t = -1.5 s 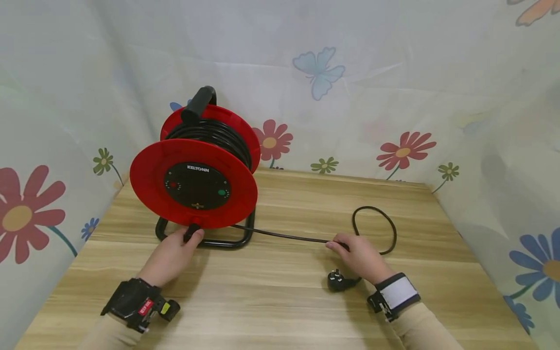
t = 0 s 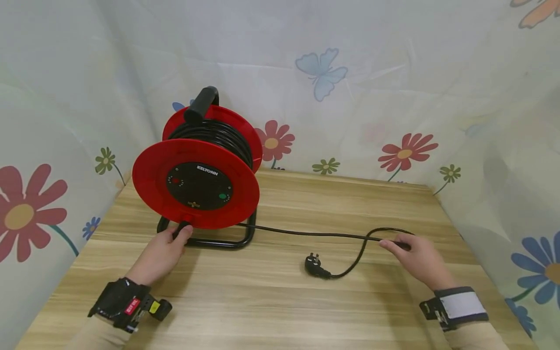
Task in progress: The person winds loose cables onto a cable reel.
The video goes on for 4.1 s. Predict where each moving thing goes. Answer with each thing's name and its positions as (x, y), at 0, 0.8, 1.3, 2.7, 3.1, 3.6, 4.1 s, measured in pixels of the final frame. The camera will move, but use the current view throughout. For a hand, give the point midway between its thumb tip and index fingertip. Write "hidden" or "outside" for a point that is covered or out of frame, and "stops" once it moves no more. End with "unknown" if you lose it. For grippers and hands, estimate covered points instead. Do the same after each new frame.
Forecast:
black power cable with plug: (367, 238) (366, 243) (363, 246) (349, 248) (346, 249) (338, 247) (329, 246)
left hand: (195, 234) (189, 233) (182, 231) (164, 217) (159, 212) (157, 207) (154, 195)
right hand: (386, 246) (383, 251) (376, 253) (359, 253) (354, 253) (344, 251) (334, 251)

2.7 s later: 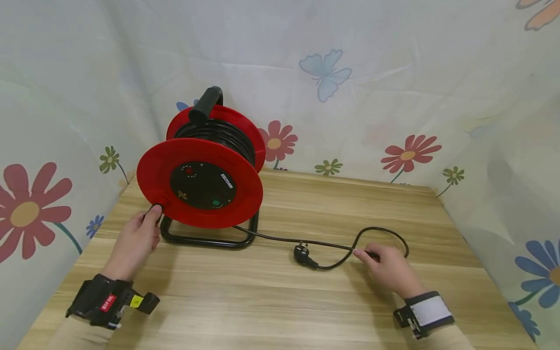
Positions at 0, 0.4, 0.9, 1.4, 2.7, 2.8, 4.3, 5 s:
black power cable with plug: (352, 249) (348, 250) (340, 248) (331, 247) (310, 248) (310, 247) (367, 249) (383, 241)
left hand: (167, 216) (162, 211) (161, 206) (158, 194) (169, 166) (172, 164) (175, 172) (161, 179)
right hand: (362, 254) (356, 254) (347, 252) (336, 252) (318, 252) (319, 253) (388, 254) (399, 245)

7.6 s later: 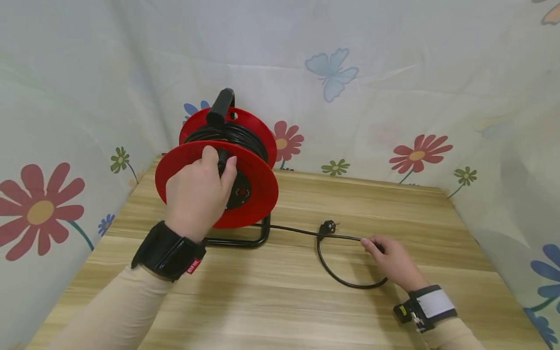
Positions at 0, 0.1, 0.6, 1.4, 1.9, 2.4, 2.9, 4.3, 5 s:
black power cable with plug: (354, 238) (353, 238) (348, 239) (341, 236) (345, 238) (361, 237) (374, 240) (357, 238) (356, 238)
left hand: (231, 168) (233, 170) (238, 171) (248, 176) (249, 177) (250, 178) (252, 179) (274, 209) (273, 214)
right hand: (365, 243) (363, 243) (358, 243) (350, 241) (358, 243) (373, 240) (393, 248) (377, 241) (377, 243)

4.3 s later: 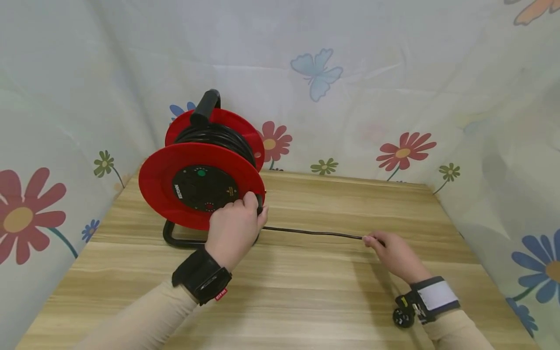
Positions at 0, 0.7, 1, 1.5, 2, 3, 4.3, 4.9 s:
black power cable with plug: (346, 235) (345, 236) (343, 237) (341, 237) (335, 236) (326, 235) (317, 232) (305, 229)
left hand: (261, 209) (261, 214) (260, 218) (252, 227) (244, 233) (227, 238) (206, 235) (186, 234)
right hand: (366, 238) (366, 240) (368, 242) (371, 244) (367, 244) (357, 245) (347, 237) (331, 232)

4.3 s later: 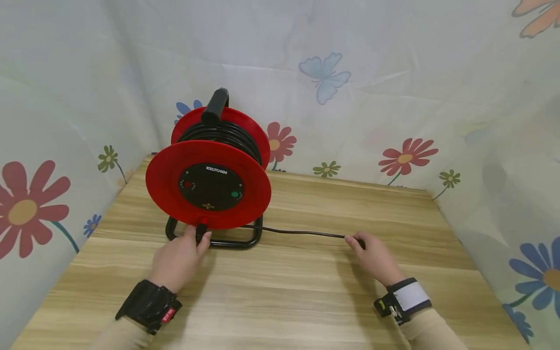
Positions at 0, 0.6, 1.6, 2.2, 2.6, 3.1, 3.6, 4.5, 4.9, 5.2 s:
black power cable with plug: (319, 233) (308, 230) (292, 229) (282, 226) (279, 226) (271, 228) (266, 230) (261, 224) (220, 137) (220, 137)
left hand: (209, 234) (190, 232) (167, 209) (166, 195) (168, 183) (184, 170) (194, 163) (215, 163) (237, 169) (246, 175)
right hand: (349, 240) (334, 234) (310, 233) (293, 231) (283, 228) (272, 228) (269, 232) (263, 230) stops

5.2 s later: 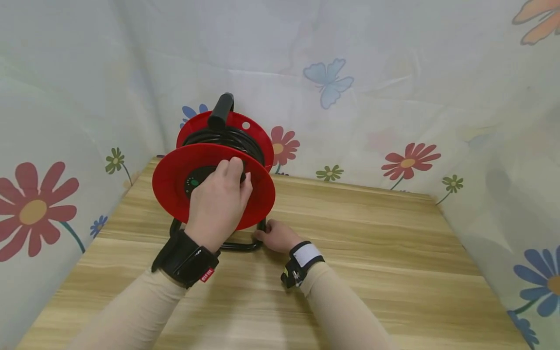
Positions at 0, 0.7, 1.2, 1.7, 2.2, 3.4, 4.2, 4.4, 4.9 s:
left hand: (250, 177) (250, 178) (262, 186) (266, 210) (266, 221) (249, 231) (231, 234) (224, 235) (211, 234)

